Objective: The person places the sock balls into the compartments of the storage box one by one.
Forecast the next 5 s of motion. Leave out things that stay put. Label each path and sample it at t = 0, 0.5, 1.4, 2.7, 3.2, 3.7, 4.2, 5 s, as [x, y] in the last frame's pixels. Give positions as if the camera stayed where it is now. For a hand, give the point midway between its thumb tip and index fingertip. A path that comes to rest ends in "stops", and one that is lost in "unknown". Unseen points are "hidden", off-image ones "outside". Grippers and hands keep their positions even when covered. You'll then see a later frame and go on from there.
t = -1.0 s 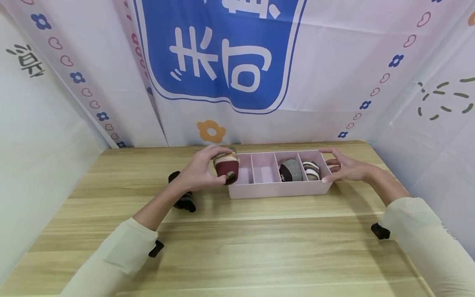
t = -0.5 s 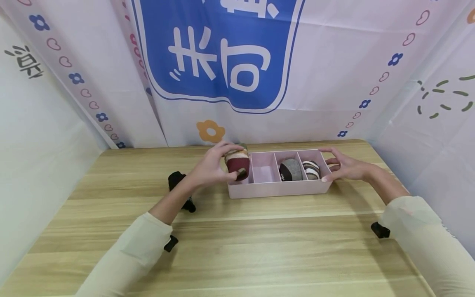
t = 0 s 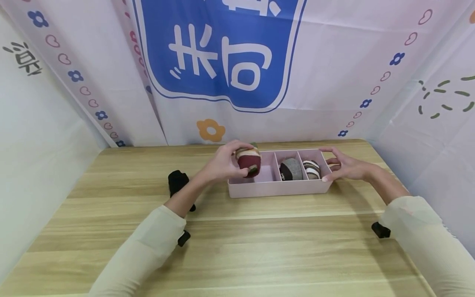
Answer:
maroon and tan striped sock ball: [249, 163] [258, 162] [265, 167] stops
left hand: [245, 160] [254, 160] [262, 167] [258, 165] [230, 162] [202, 168] [188, 177] [180, 189]

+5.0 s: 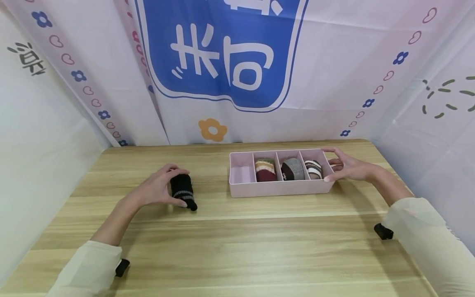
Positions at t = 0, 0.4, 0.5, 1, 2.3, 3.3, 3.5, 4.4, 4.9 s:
black sock ball with gray stripes: [183, 190] [183, 190] [183, 190] [185, 190] [202, 180] [231, 161] [236, 160] [243, 165] [242, 168]
left hand: [182, 188] [182, 189] [183, 190] [185, 188] [197, 175] [225, 157] [229, 156] [236, 161] [235, 166]

